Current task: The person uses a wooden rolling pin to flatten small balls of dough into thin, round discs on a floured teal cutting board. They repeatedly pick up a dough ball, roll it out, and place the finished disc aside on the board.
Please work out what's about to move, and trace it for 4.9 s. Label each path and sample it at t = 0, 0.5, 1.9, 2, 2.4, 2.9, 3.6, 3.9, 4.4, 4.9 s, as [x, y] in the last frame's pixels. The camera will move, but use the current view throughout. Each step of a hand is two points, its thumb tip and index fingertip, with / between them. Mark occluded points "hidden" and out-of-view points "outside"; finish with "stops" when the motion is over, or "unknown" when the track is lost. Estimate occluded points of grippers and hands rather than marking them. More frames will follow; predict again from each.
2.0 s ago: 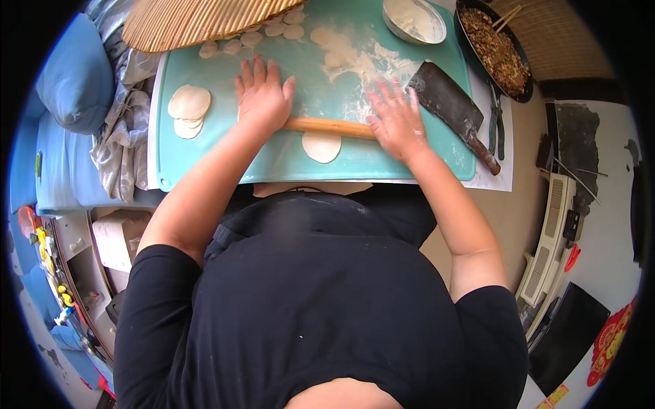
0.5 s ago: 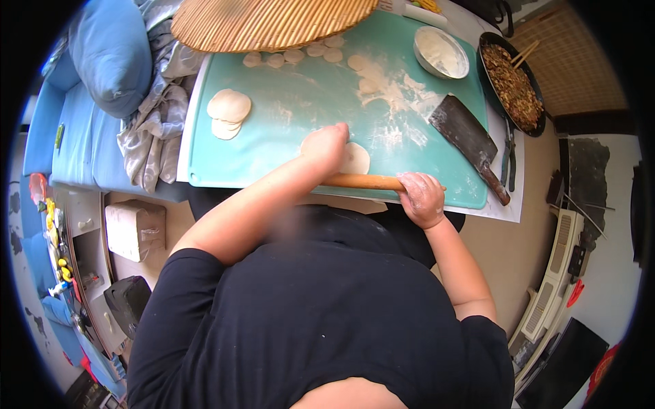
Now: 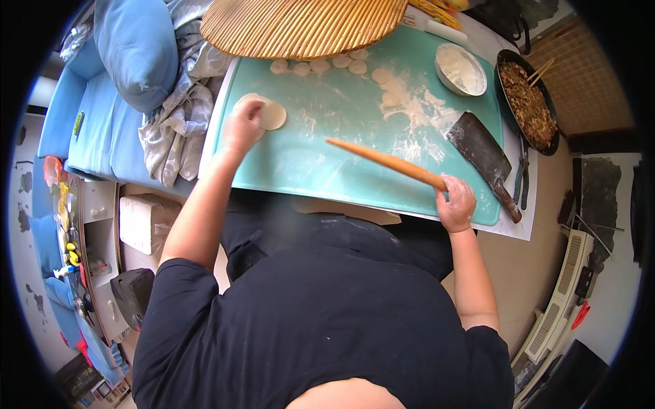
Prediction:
wooden rolling pin: [391, 163] [452, 123] [372, 174] [373, 153] [372, 151] [378, 156] [380, 162] [379, 185] [383, 193] [378, 192]
round dough piece: [392, 99] [384, 98] [369, 162] [369, 162] [369, 162] [369, 162] [367, 158] [367, 167] [367, 170] [367, 161]
left hand: [264, 111]/[265, 104] [382, 117]/[392, 99] [335, 155]/[333, 131] [341, 130]/[334, 107] [339, 128]/[330, 103] [348, 129]/[336, 103] [349, 131]/[339, 106] [348, 162]/[344, 135] [365, 161]/[364, 152] [345, 163]/[350, 161]
right hand: [438, 188]/[443, 175] [460, 174]/[473, 167] [399, 184]/[399, 157] [405, 160]/[408, 135] [406, 156]/[409, 132] [415, 162]/[422, 137] [416, 168]/[419, 144] [413, 201]/[416, 175] [422, 203]/[419, 191] [418, 203]/[419, 190]

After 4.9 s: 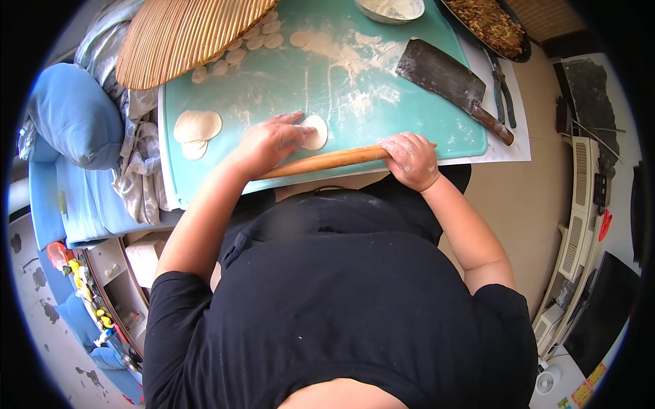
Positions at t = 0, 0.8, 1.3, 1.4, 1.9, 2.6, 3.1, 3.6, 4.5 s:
wooden rolling pin: [340, 158] [312, 123] [318, 120] [330, 140] [328, 155] [323, 133] [329, 139] [336, 162] [388, 65]
round dough piece: [312, 132] [312, 139] [312, 139] [312, 139] [312, 139] [312, 139] [312, 139] [315, 147] [207, 123]
left hand: [293, 142]/[297, 138] [265, 106]/[250, 88] [270, 106]/[253, 88] [285, 138]/[270, 114] [286, 152]/[274, 127] [276, 117]/[260, 97] [284, 121]/[270, 99] [316, 136]/[311, 128] [291, 55]/[294, 45]
right hand: [389, 155]/[381, 142] [347, 115]/[342, 86] [359, 113]/[351, 83] [369, 137]/[359, 105] [364, 153]/[353, 123] [360, 125]/[352, 96] [362, 136]/[357, 104] [381, 160]/[376, 146] [418, 118]/[431, 107]

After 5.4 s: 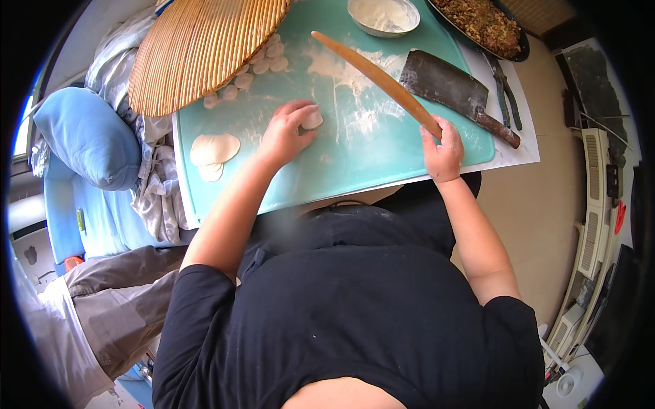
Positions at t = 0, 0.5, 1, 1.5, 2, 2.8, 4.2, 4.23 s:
wooden rolling pin: [385, 83] [383, 83] [383, 86] [382, 90] [343, 127] [331, 144] [336, 158] [334, 149]
round dough piece: [311, 120] [313, 119] [313, 119] [312, 117] [318, 156] stops
left hand: [312, 131]/[314, 107] [318, 129]/[315, 109] [313, 128]/[312, 114] [337, 142]/[323, 106] [293, 155]/[261, 122] [294, 154]/[278, 129] [297, 158]/[283, 133] [294, 145]/[279, 121]
right hand: [422, 129]/[433, 118] [422, 129]/[432, 119] [422, 129]/[431, 118] [422, 132]/[430, 120] [388, 147]/[390, 129] [357, 141]/[348, 114] [365, 152]/[353, 126] [361, 141]/[349, 116]

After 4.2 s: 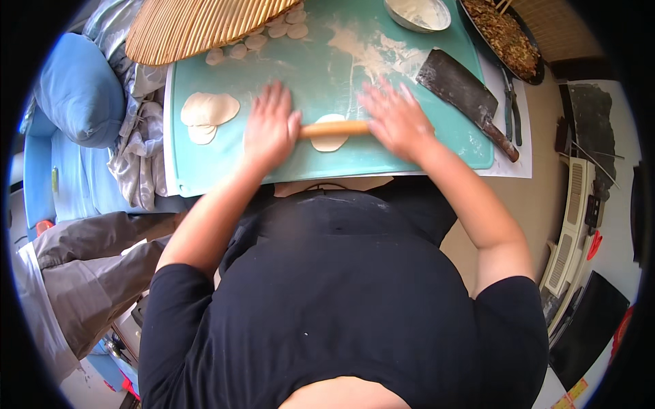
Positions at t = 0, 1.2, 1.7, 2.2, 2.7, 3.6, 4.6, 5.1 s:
wooden rolling pin: [340, 128] [339, 120] [356, 158] [342, 152] [338, 153] [345, 152] [396, 79] [399, 82]
round dough piece: [330, 133] [330, 133] [336, 138] [330, 137] [330, 137] [331, 137] [204, 110] [204, 110]
small dough piece: [237, 51] [237, 51] [237, 51] [237, 51] [237, 51] [237, 51] [236, 52] [345, 102]
left hand: [298, 117]/[286, 90] [289, 93]/[277, 70] [329, 128]/[324, 117] [300, 128]/[295, 109] [295, 140]/[292, 111] [330, 126]/[320, 111] [255, 62]/[244, 45] [351, 130]/[358, 100]
right hand: [369, 125]/[361, 97] [364, 112]/[361, 82] [388, 165]/[384, 146] [375, 163]/[376, 144] [370, 166]/[366, 135] [380, 162]/[379, 140] [432, 125]/[442, 115] [431, 126]/[442, 117]

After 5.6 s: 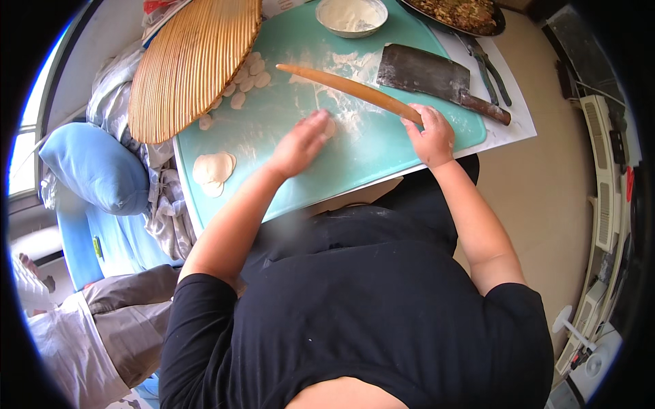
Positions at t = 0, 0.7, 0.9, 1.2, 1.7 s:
wooden rolling pin: [360, 91] [363, 83] [361, 84] [361, 84] [327, 153]
small dough piece: [326, 128] [306, 129] [311, 130] [321, 126] [321, 126]
left hand: [325, 139]/[323, 115] [304, 129]/[301, 118] [308, 129]/[306, 119] [307, 127]/[312, 109] [278, 171]/[260, 141]
right hand: [405, 118]/[412, 106] [407, 116]/[412, 102] [406, 116]/[412, 102] [406, 115]/[412, 102] [367, 157]/[365, 138]

